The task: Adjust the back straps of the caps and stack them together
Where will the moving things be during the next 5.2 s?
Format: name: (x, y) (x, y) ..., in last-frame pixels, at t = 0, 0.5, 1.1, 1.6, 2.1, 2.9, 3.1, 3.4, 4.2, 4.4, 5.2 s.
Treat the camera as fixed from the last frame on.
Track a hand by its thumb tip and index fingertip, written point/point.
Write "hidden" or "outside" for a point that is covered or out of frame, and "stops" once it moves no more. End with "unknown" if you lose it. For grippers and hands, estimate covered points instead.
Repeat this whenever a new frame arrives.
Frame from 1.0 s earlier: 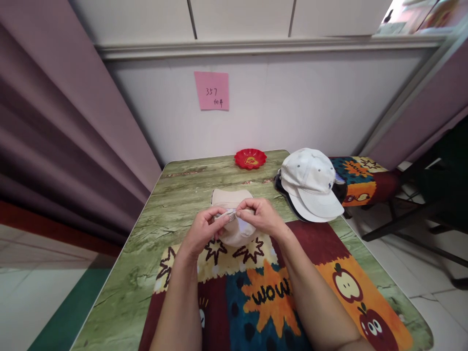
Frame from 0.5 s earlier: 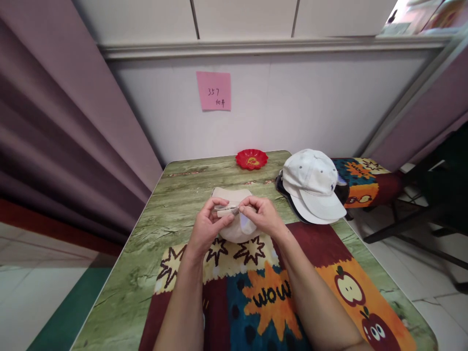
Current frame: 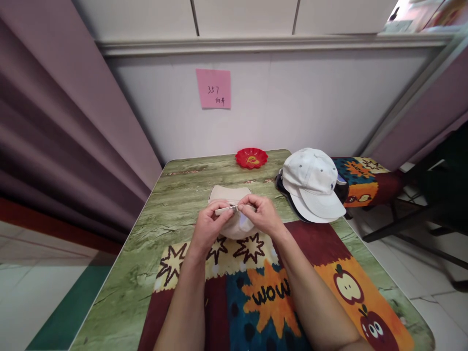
left hand: (234, 211)/(232, 211) (225, 208)/(223, 210) (220, 211)/(218, 217) (228, 215)/(224, 218) (229, 212)/(228, 217) (234, 217)/(230, 212) (234, 218)/(232, 216) (233, 217)/(230, 215) (235, 214)/(230, 212) (234, 215)/(230, 214) (222, 216)/(221, 221)
right hand: (240, 207)/(239, 210) (241, 213)/(241, 214) (250, 204)/(243, 207) (237, 215)/(237, 216) (238, 211)/(238, 217) (240, 213)/(243, 220) (240, 213)/(243, 219) (238, 213)/(242, 218) (237, 212)/(233, 213) (235, 213)/(233, 214) (240, 212)/(245, 220)

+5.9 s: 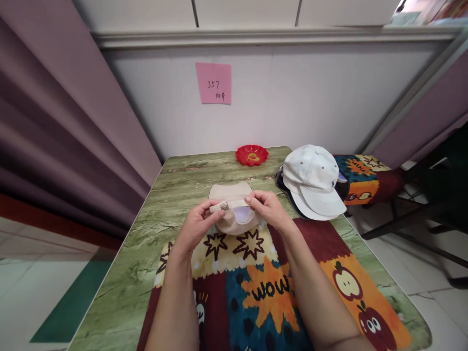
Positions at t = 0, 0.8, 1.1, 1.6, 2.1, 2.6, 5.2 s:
left hand: (226, 211)/(226, 208) (215, 205)/(214, 205) (215, 204)/(215, 206) (219, 208)/(217, 208) (222, 208)/(223, 210) (220, 212)/(220, 208) unknown
right hand: (245, 199)/(251, 209) (251, 208)/(250, 206) (252, 207)/(250, 204) (252, 210)/(249, 205) (243, 215)/(245, 208) (250, 213)/(249, 205) (233, 216)/(230, 231)

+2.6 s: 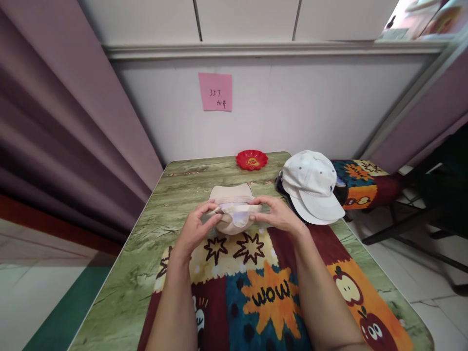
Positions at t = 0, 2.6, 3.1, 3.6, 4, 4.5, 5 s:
beige baseball cap: (233, 209) hidden (141, 232) (257, 174) (325, 140) (328, 122) (325, 144)
right hand: (251, 216)/(250, 209) (234, 219)/(231, 235) (202, 233)/(199, 245) unknown

